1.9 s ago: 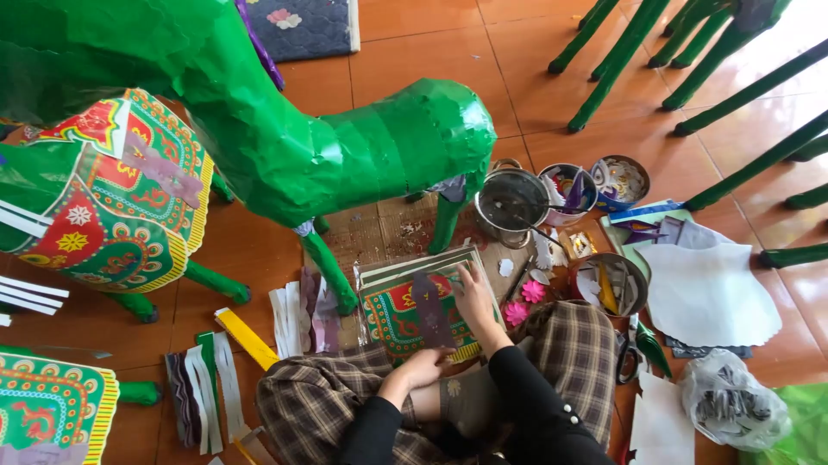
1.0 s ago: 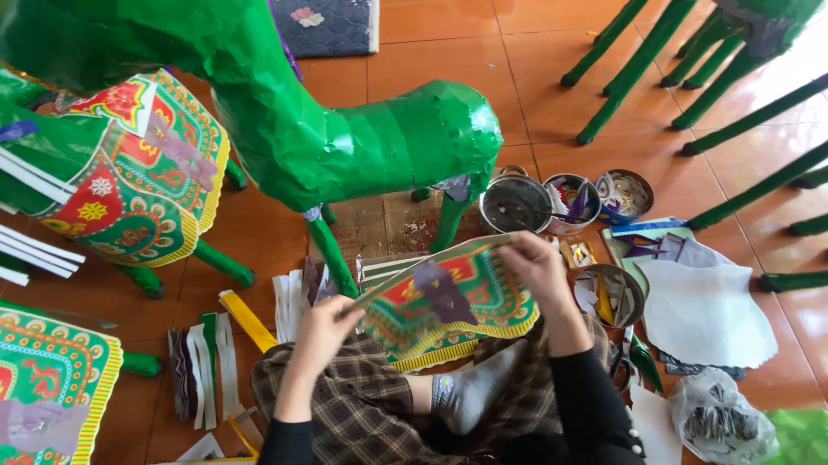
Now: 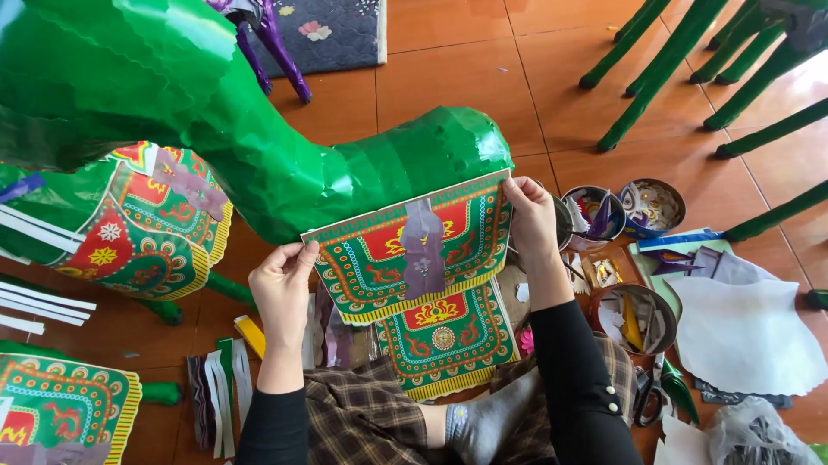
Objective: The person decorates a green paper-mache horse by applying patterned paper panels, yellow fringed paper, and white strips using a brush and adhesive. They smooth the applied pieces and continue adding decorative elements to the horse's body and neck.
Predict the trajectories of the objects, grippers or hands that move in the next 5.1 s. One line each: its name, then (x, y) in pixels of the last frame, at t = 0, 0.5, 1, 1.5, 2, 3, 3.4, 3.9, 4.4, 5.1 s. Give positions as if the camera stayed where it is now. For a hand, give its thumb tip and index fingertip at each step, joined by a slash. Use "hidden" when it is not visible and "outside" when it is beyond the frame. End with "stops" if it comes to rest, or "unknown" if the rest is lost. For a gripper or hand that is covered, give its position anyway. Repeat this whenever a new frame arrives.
patterned saddle panel with purple strip: (417, 247) (415, 226) (417, 226) (416, 224) (418, 224) (401, 243) stops
left hand: (318, 241)/(316, 250) (324, 232)/(313, 243) (320, 228)/(309, 240) (433, 151)/(400, 132) (430, 150)/(401, 134) (292, 242)/(205, 217) (315, 232)/(214, 195) (267, 304)/(263, 310) (295, 319)/(283, 312) (278, 324)/(277, 319)
right hand: (503, 178)/(501, 187) (498, 173)/(502, 179) (498, 171)/(506, 181) (490, 170)/(499, 181) (479, 198)/(479, 190) (515, 333)/(515, 326) (507, 331)/(507, 326) (482, 351)/(489, 350) (441, 367)/(454, 357) (434, 366)/(445, 356)

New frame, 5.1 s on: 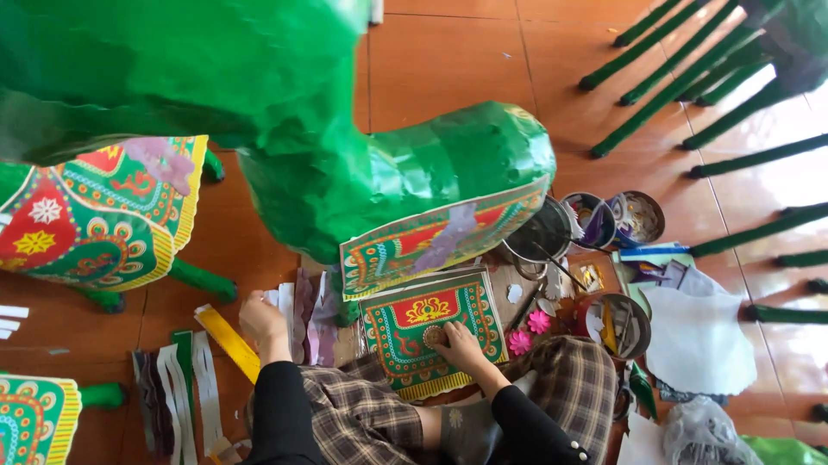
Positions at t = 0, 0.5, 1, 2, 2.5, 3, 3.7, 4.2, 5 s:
white fringed paper strip: (277, 302) (236, 334) (252, 288) (315, 185) (316, 151) (305, 144) (332, 148) (428, 190) (428, 190)
left hand: (267, 302)/(266, 296) (209, 292)/(211, 285) (186, 241)/(184, 227) (289, 34)/(278, 87) outside/(275, 17) outside/(268, 20) outside (456, 335)/(455, 334) (446, 339)/(449, 341)
right hand: (435, 349)/(447, 340) (436, 333)/(447, 330) (444, 326)/(453, 328) (448, 321)/(456, 323) (449, 321)/(456, 324) (450, 321)/(459, 323) (449, 322)/(458, 325) (479, 317)/(484, 324) (605, 300)/(604, 302)

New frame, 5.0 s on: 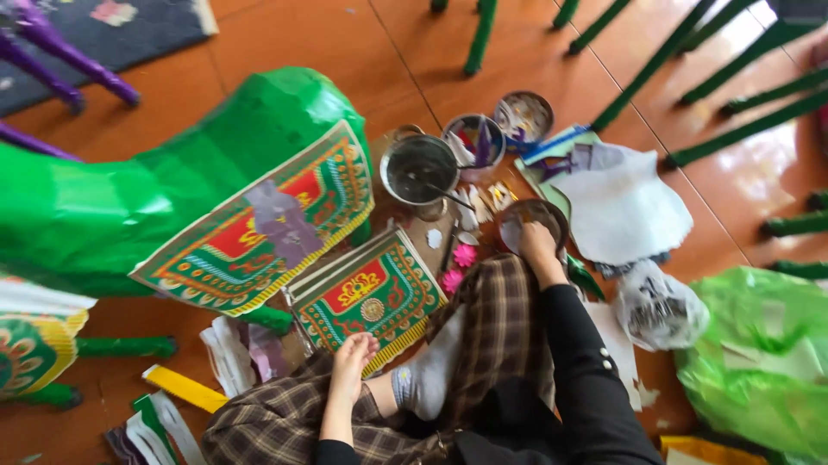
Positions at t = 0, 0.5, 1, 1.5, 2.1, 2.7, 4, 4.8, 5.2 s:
colorful dragon-head paper cutout: hidden hidden hidden hidden hidden (526, 219) (399, 177) (364, 290) (301, 328)
left hand: (366, 338)/(372, 337) (365, 338)/(371, 337) (366, 338)/(372, 337) (366, 339)/(373, 337) (365, 339)/(371, 337) (365, 336)/(370, 334) (381, 333)/(362, 301) (330, 319)/(319, 295) (268, 358)/(261, 366)
right hand: (519, 233)/(522, 234) (532, 228)/(533, 228) (518, 240)/(525, 238) (509, 243)/(519, 243) (511, 242)/(516, 236) (523, 225)/(531, 223) (399, 181)/(399, 180) (357, 286)/(351, 281) (281, 330)/(274, 320)

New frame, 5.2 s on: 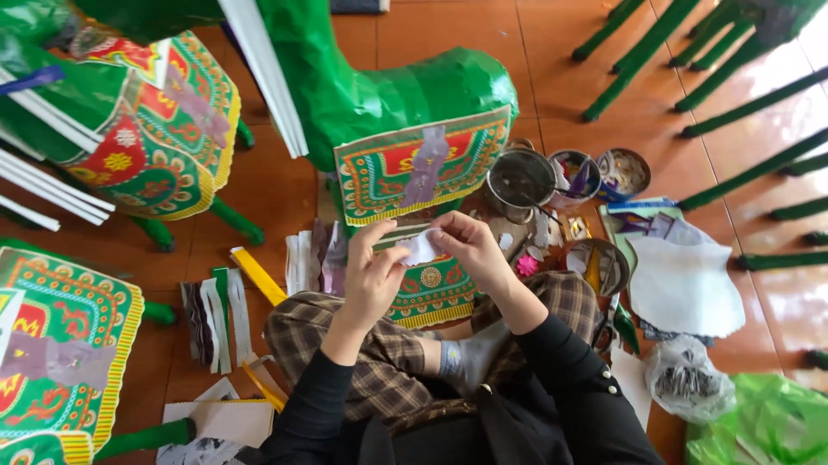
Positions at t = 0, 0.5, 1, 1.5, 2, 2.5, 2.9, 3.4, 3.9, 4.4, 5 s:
colorful dragon-head paper cutout: (419, 247) (366, 205) outside outside outside outside stops
long glue brush: (540, 209) hidden hidden hidden hidden hidden (525, 193) (494, 202) (547, 56) outside outside
left hand: (408, 250)/(409, 250) (353, 197)/(340, 201) outside outside outside (330, 214)/(301, 196) (374, 231)/(346, 210) (370, 228)/(347, 223) (369, 216)/(351, 219) (364, 220)/(356, 220) (365, 222)/(350, 221)
right hand: (430, 232)/(425, 224) (366, 201)/(365, 192) outside outside outside (542, 167)/(541, 173) (531, 213)/(525, 206) (498, 223)/(493, 220) (545, 106)/(544, 96) outside outside

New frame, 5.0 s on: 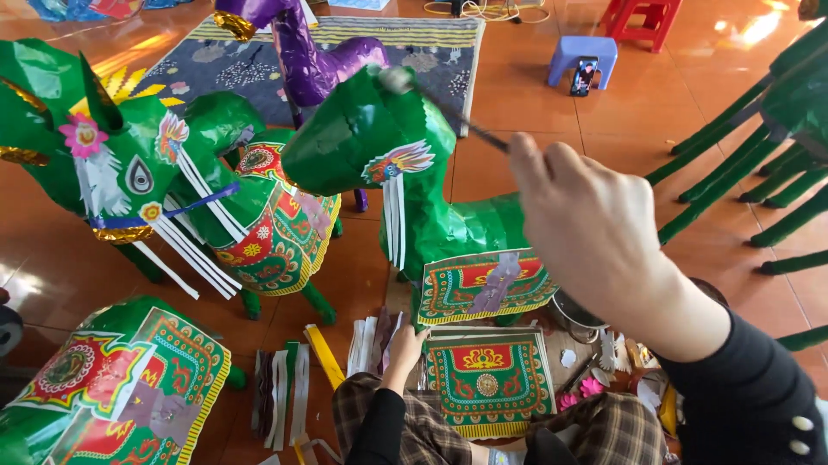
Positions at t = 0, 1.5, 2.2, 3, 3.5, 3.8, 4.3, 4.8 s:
long glue brush: (459, 119) (458, 199) (468, 220) (461, 239) (463, 201) (468, 223) (464, 257) (480, 223)
left hand: (430, 328)/(416, 324) (435, 326)/(421, 332) (438, 324)/(422, 331) (441, 324)/(424, 331) (438, 329)/(419, 335) stops
right hand: (556, 183)/(531, 144) (483, 253)/(485, 227) (496, 254)/(482, 242) (473, 288)/(475, 271) (491, 240)/(478, 231) (497, 270)/(481, 264) (487, 295)/(474, 283) (508, 256)/(497, 243)

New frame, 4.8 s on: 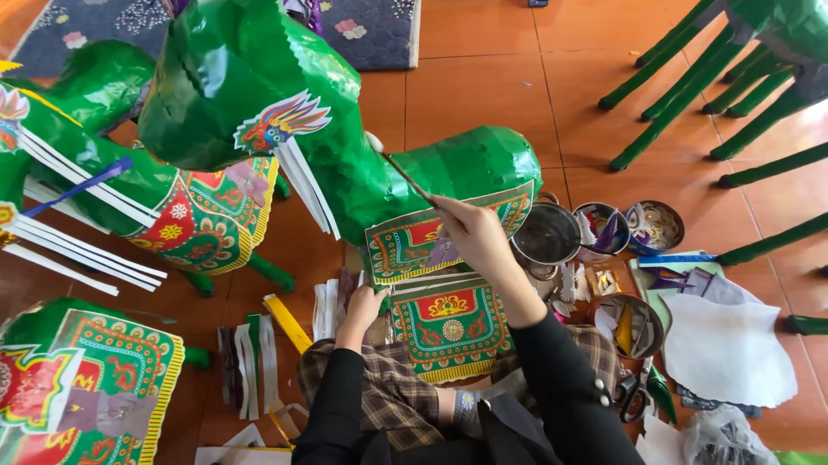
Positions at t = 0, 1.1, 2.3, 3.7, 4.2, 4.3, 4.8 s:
long glue brush: (406, 177) hidden (532, 261) stops
yellow fringed paper strip: hidden hidden (254, 380) (402, 324) (439, 340) (436, 341) (422, 353)
bundle of yellow paper strips with white backing: hidden (302, 463) (242, 393) (353, 315) hidden hidden hidden
left hand: (396, 288)/(378, 297) (264, 370)/(259, 369) (261, 395)/(240, 391) (371, 320)/(370, 305) unknown
right hand: (439, 212)/(426, 198) (543, 269)/(544, 250) (432, 331)/(428, 324) (407, 337)/(401, 326) (438, 317)/(434, 311) (435, 322)/(433, 316) (425, 338)/(424, 343)

